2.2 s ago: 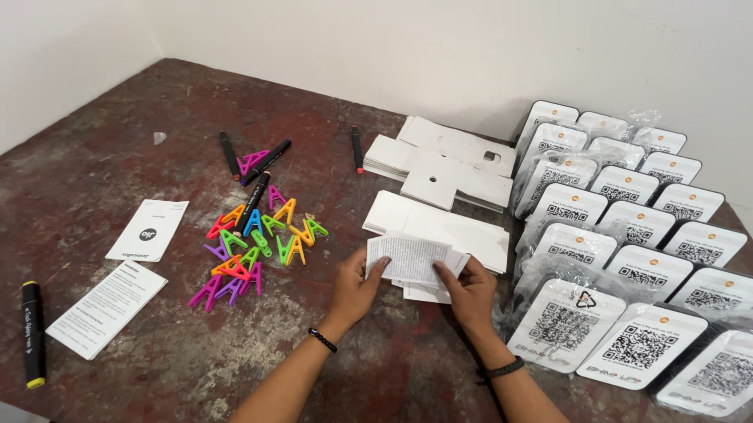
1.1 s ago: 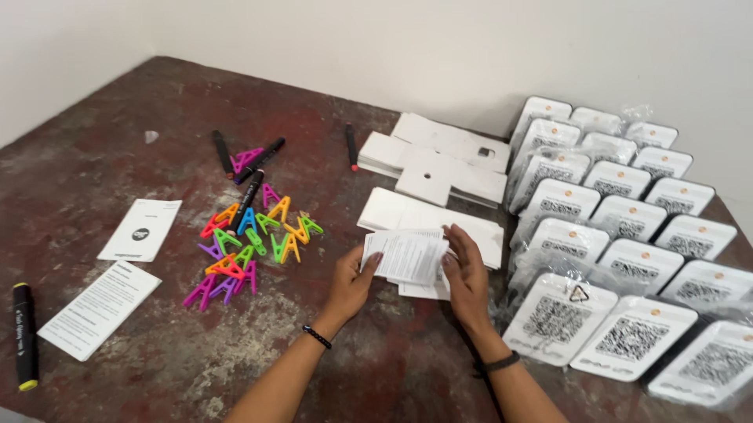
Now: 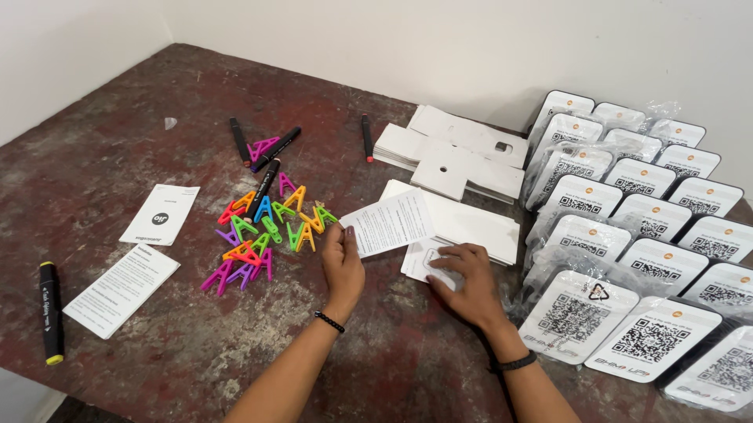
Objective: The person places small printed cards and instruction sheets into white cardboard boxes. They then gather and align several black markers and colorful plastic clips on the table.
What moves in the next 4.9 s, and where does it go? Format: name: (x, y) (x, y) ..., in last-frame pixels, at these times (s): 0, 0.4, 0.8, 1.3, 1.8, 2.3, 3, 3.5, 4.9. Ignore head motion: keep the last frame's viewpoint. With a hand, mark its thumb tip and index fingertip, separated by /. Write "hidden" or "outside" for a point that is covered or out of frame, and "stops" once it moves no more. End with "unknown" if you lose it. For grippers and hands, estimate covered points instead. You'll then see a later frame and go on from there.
bunch of printed instruction sheets: (388, 224) (400, 234) (423, 261) (452, 253) (442, 259) (439, 261) stops
printed instruction sheet: (121, 290) (121, 290) (121, 290) (121, 290) (121, 290) (121, 290) (121, 290) (121, 290) (203, 241)
left hand: (352, 231)/(357, 227) (365, 233)/(371, 226) (385, 246)/(394, 233) (408, 265)/(404, 231) (420, 287)/(414, 248) (415, 275)/(410, 247) (414, 273)/(409, 250) (413, 272)/(408, 252) (253, 217)/(242, 206)
right hand: (432, 280)/(434, 265) (459, 253)/(452, 235) (447, 264)/(450, 252) (486, 253)/(503, 226) (476, 261)/(481, 240) (476, 265)/(479, 251) (444, 276)/(447, 258) (439, 282)/(440, 263) (306, 245)/(303, 219)

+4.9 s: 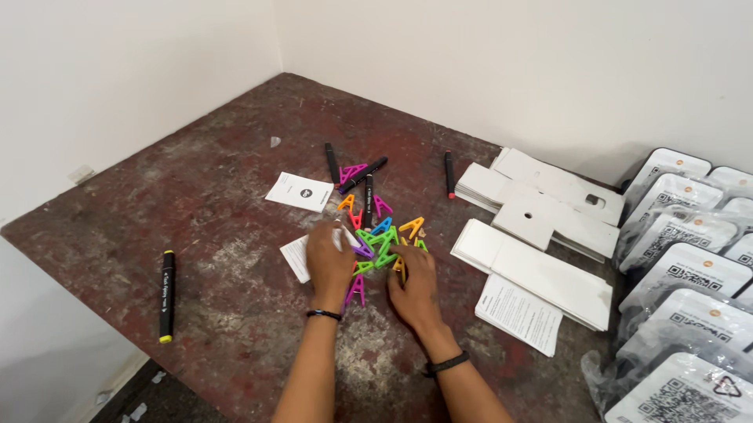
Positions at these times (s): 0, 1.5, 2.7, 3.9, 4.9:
printed instruction sheet: (304, 255) (392, 243) (422, 236) (470, 247) (508, 284)
white leaflet with Jio logo: (300, 192) (300, 192) (360, 197) (414, 224) (478, 260)
left hand: (344, 238)/(335, 226) (385, 240)/(374, 236) (366, 216)/(355, 224) (405, 249)/(399, 238) (458, 285)/(463, 277)
right hand: (392, 274)/(393, 249) (397, 265)/(415, 235) (432, 247)/(431, 241) (478, 257)/(486, 246) (510, 292)/(510, 282)

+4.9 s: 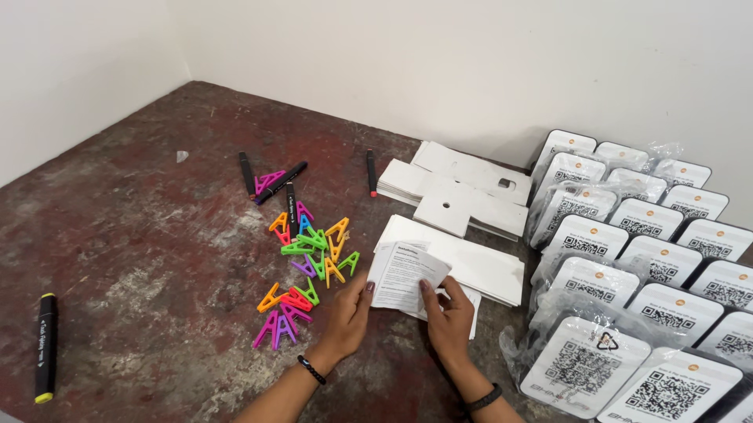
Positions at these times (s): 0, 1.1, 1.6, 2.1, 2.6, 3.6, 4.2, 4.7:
printed instruction sheet: (409, 278) (398, 284) (411, 271) (444, 305) (439, 302) stops
left hand: (373, 285)/(379, 276) (362, 284)/(370, 272) (376, 288)/(359, 251) (402, 323)/(406, 290) (406, 327)/(403, 285) (398, 325)/(401, 298) (398, 323)/(400, 293) (394, 323)/(399, 315)
right hand: (421, 285)/(423, 275) (420, 285)/(435, 262) (439, 283)/(443, 284) (474, 309)/(489, 292) (466, 317)/(482, 298) (444, 330)/(459, 303) (444, 330)/(462, 307) (441, 330)/(452, 315)

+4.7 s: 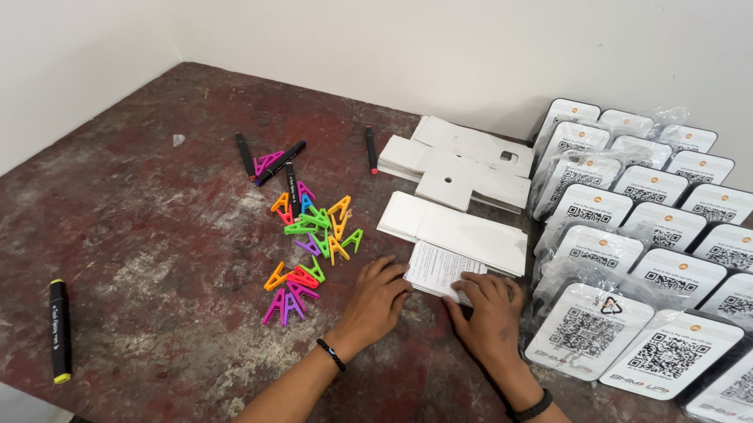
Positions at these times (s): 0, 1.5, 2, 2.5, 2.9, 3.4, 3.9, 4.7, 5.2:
black marker with yellow ends: (60, 330) (60, 330) (60, 330) (60, 330) (60, 330) (90, 303) (222, 206) (332, 243) (362, 259)
black marker with red ends: (372, 150) (372, 150) (372, 150) (372, 150) (372, 150) (373, 150) (365, 192) (391, 257) (403, 260)
left hand: (402, 296)/(406, 288) (392, 300)/(392, 273) (316, 256)/(315, 235) (205, 245)/(186, 243) (168, 260)/(131, 254) (134, 280)/(100, 270) (235, 228)/(236, 209) (341, 251)/(335, 236) (357, 271)/(365, 249)
right hand: (448, 301)/(458, 286) (404, 305)/(398, 282) (337, 270)/(329, 253) (325, 254)/(322, 229) (335, 225)/(325, 208) (359, 183)/(359, 174) (361, 201)/(358, 181) (382, 257)/(389, 255) (401, 245)/(412, 262)

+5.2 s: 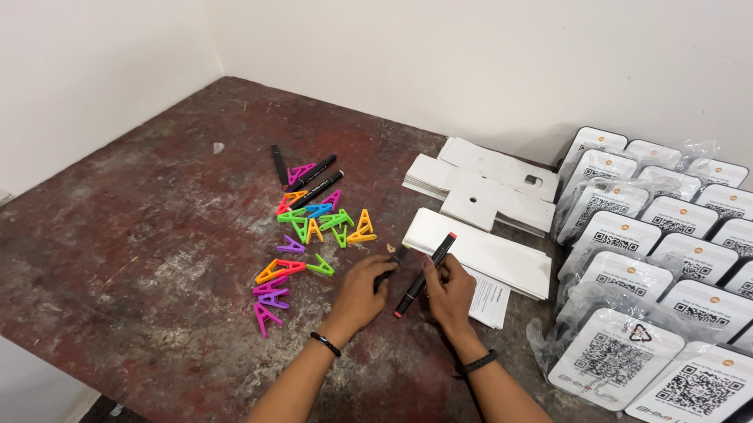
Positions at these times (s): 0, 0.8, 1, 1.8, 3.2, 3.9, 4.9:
black marker with yellow ends: (388, 269) (384, 290) (382, 295) (382, 295) (394, 280) (393, 275) (400, 277)
black marker with red ends: (425, 275) (403, 305) (405, 305) (400, 309) (408, 291) (403, 280) (410, 281)
left hand: (381, 281)/(390, 261) (397, 268)/(394, 252) (376, 258)/(368, 265) (359, 292)/(355, 292) (389, 317)/(381, 282) (387, 292)/(382, 275) (398, 307)/(396, 278)
right hand: (426, 259)/(435, 276) (402, 272)/(402, 258) (405, 273)/(405, 265) (412, 273)/(408, 268) (418, 291)/(415, 278) (395, 317)/(398, 281) (396, 322)/(405, 289)

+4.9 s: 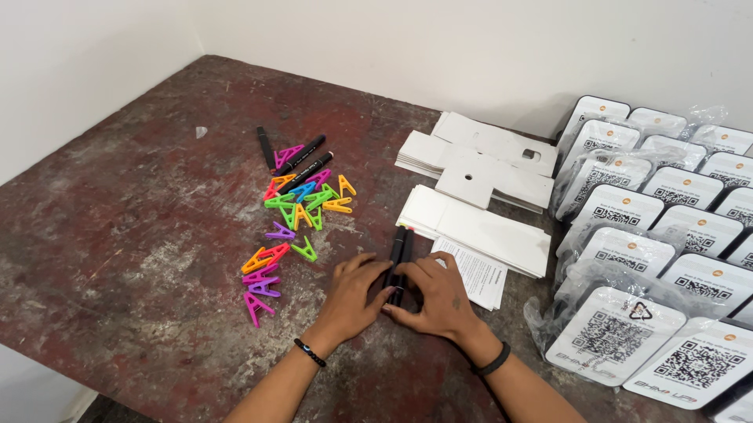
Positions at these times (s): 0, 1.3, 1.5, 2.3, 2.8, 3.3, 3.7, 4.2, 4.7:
black marker with yellow ends: (394, 261) (405, 273) (404, 272) (402, 273) (400, 273) (357, 264) stops
black marker with red ends: (404, 266) (414, 276) (415, 278) (412, 278) (410, 278) (401, 294) stops
black marker with purple ends: (300, 155) (300, 155) (300, 155) (300, 155) (300, 155) (300, 155) (309, 161) (300, 169) (361, 220)
black marker with pale pink ends: (306, 173) (306, 173) (306, 173) (306, 173) (306, 173) (306, 173) (315, 179) (325, 187) (372, 142)
left hand: (392, 292)/(390, 263) (386, 324)/(397, 278) (384, 318)/(394, 284) (394, 322)/(399, 281) (398, 319)/(398, 282) (301, 174)/(302, 164) (296, 174)/(297, 172) (315, 193)/(297, 181) (372, 242)/(359, 230)
right hand: (390, 308)/(399, 274) (434, 268)/(433, 238) (438, 263)/(441, 230) (401, 294)/(406, 262) (401, 290)/(404, 266) (327, 203)/(316, 169) (324, 183)/(309, 171) (343, 185)/(336, 178) (375, 169)/(383, 160)

